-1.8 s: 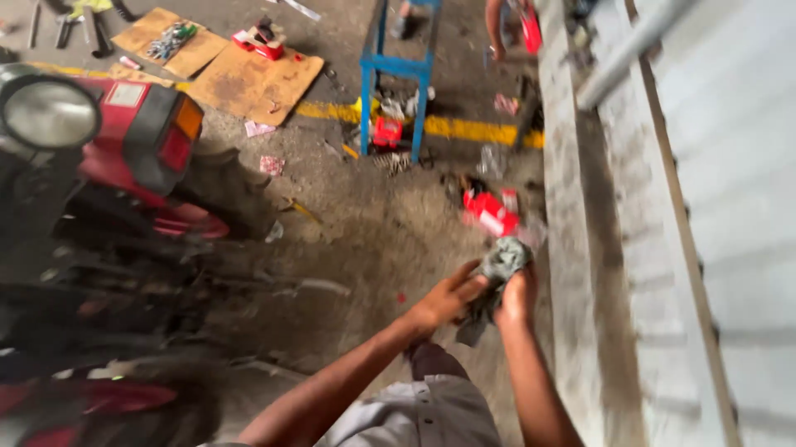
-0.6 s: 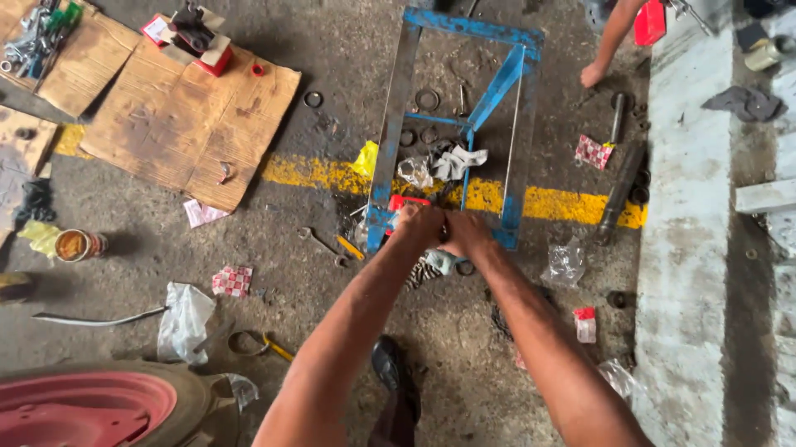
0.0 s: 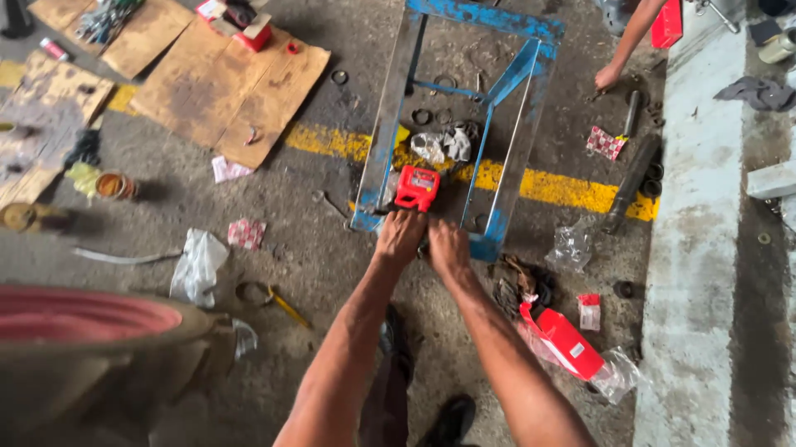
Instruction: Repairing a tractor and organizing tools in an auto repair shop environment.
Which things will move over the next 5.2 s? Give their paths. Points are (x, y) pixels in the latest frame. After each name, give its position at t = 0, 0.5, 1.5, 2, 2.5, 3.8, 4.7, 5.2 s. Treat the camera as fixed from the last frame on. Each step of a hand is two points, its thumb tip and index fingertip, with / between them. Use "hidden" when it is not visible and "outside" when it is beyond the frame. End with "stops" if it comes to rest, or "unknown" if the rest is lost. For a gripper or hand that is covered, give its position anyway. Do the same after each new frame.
light grey wiping rag: (424, 246) (423, 394) outside outside outside (546, 242) outside outside
blue metal stand: (458, 130) (428, 295) outside outside outside hidden hidden hidden
left hand: (416, 229)/(420, 225) (407, 410)/(410, 399) outside outside outside (607, 370)/(615, 238) outside outside
right hand: (436, 236)/(434, 224) (424, 419)/(425, 407) outside outside unknown

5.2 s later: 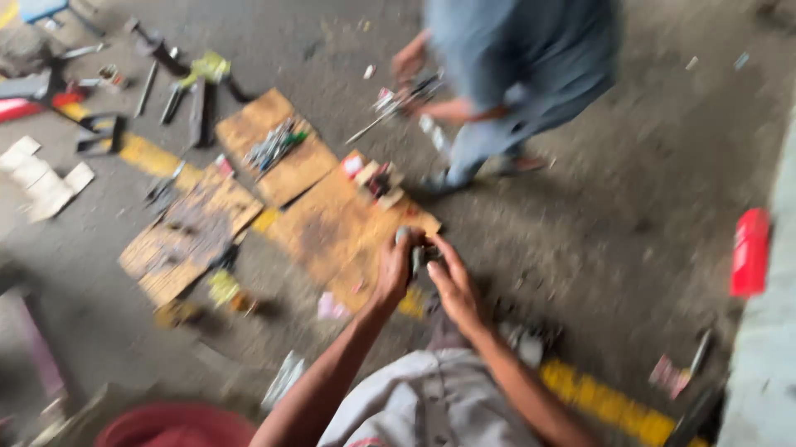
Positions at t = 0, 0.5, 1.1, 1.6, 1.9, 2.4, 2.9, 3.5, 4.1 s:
light grey wiping rag: (417, 252) (507, 140) (374, 193) (389, 221) (393, 226) (441, 193) (545, 75) outside outside
open red cardboard box: (379, 185) (379, 185) (379, 185) (378, 192) (381, 195) (448, 151) (591, 83) outside outside
red and grey cast metal part: (378, 180) (378, 180) (378, 180) (379, 183) (383, 187) (454, 139) (603, 65) outside outside
left hand: (411, 235)/(418, 242) (500, 134)/(499, 104) (394, 179)/(392, 185) (374, 204)/(366, 216) (382, 209)/(382, 220) (432, 169)/(429, 179) (562, 53)/(559, 56) outside outside
right hand: (428, 266)/(428, 240) (504, 119)/(474, 123) (442, 165)/(439, 165) (394, 190)/(396, 193) (395, 193)/(395, 194) (468, 152)/(467, 159) (591, 130)/(583, 133) (681, 0)/outside outside

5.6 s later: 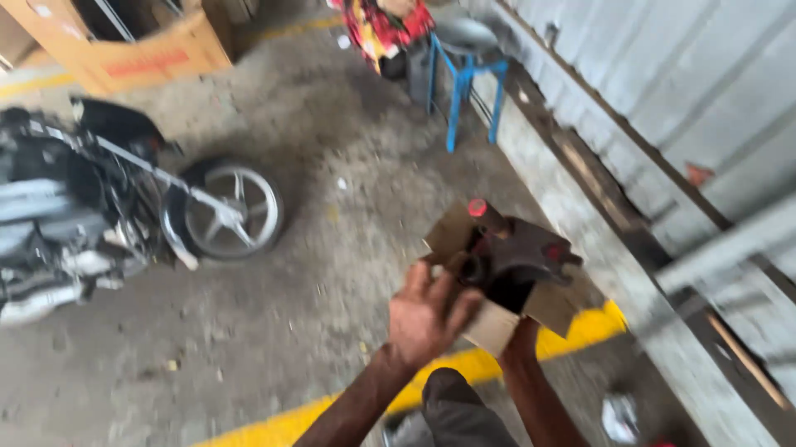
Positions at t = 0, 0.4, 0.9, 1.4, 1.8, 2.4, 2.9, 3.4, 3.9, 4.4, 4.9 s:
light grey wiping rag: hidden hidden hidden hidden hidden (381, 4) (377, 23) (369, 16) outside outside outside
open red cardboard box: (507, 279) (422, 100) outside outside outside outside outside outside outside outside outside
red and grey cast metal part: (520, 251) (443, 109) (380, 5) outside outside outside hidden hidden hidden hidden hidden
left hand: (474, 295)/(458, 256) (421, 117)/(402, 93) outside outside outside outside/(396, 0) (383, 15)/(383, 21) (381, 8)/(379, 17) outside outside outside
right hand: (542, 275)/(510, 255) (457, 132)/(438, 120) (388, 38)/(380, 35) outside outside (402, 5)/(397, 6) outside outside outside outside outside

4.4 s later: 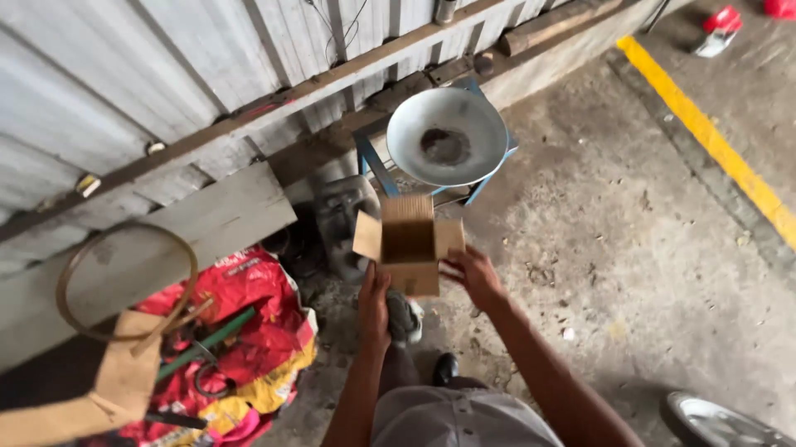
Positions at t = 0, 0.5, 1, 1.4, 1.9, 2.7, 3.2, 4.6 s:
light grey wiping rag: (400, 317) (334, 199) (602, 167) outside outside outside outside outside
open red cardboard box: (408, 243) (306, 79) (411, 71) hidden hidden hidden hidden hidden
left hand: (384, 277)/(375, 262) (315, 166)/(307, 163) (613, 155)/(615, 141) outside outside outside outside outside
right hand: (455, 250)/(446, 244) (384, 129)/(378, 131) (634, 135)/(601, 126) outside outside outside outside outside

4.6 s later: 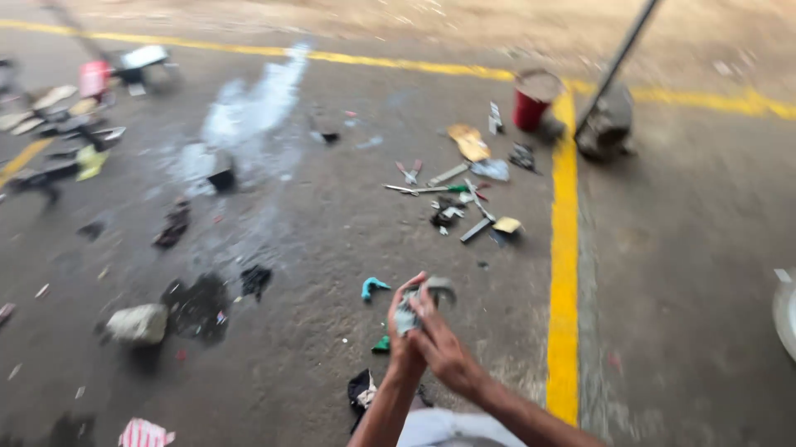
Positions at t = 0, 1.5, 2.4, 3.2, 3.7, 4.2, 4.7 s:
light grey wiping rag: (420, 304) (415, 146) (381, 194) (417, 214) (417, 213) (441, 194) (433, 190)
dark dirty rag: (445, 215) (445, 215) (396, 219) (385, 220) stops
pair of open-end wrenches: hidden (459, 122) (458, 192) (447, 192) (448, 193) (439, 182) (440, 182)
left hand: (406, 296)/(414, 280) (423, 141)/(421, 147) (395, 205)/(394, 206) (424, 215)/(423, 220) (432, 214)/(430, 219) (448, 185)/(445, 190) (447, 182)/(446, 186)
right hand: (418, 336)/(417, 304) (445, 181)/(447, 181) (454, 207)/(461, 211) (448, 211)/(449, 205) (447, 212)/(451, 211) (447, 198)/(447, 200) (442, 220)/(445, 213)

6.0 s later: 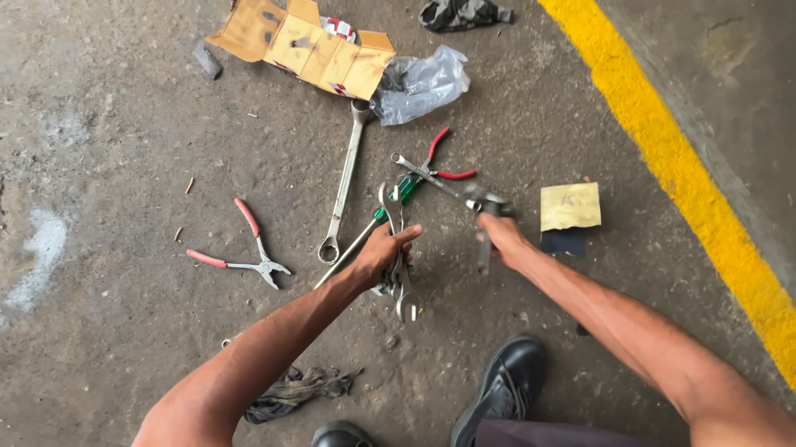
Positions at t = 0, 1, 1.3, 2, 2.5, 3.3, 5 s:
light grey wiping rag: (388, 281) (273, 289) (249, 300) (186, 327) hidden hidden hidden
pair of open-end wrenches: (398, 252) (267, 297) (210, 312) (183, 349) (187, 347) (252, 314) hidden
steel ball-peen hammer: (488, 227) (241, 283) (181, 297) (139, 342) (146, 343) (235, 309) hidden
slim ring spanner: (430, 178) (400, 171) (274, 284) (219, 259) (253, 294) (315, 183) hidden
short ring spanner: (282, 319) (282, 319) (282, 319) (217, 256) (249, 291) (317, 200) hidden
red-handled combination pliers: (249, 255) (249, 255) (249, 255) (249, 255) (263, 250) (365, 182) hidden
left hand: (418, 229)/(411, 235) (264, 252)/(264, 257) (208, 269)/(209, 279) (161, 303)/(172, 308) (167, 300)/(169, 309) (259, 278)/(258, 278) unknown
right hand: (480, 225)/(481, 236) (409, 189)/(414, 171) (305, 283)/(304, 273) (253, 263)/(246, 254) (277, 272)/(265, 265) (348, 204)/(337, 180) unknown

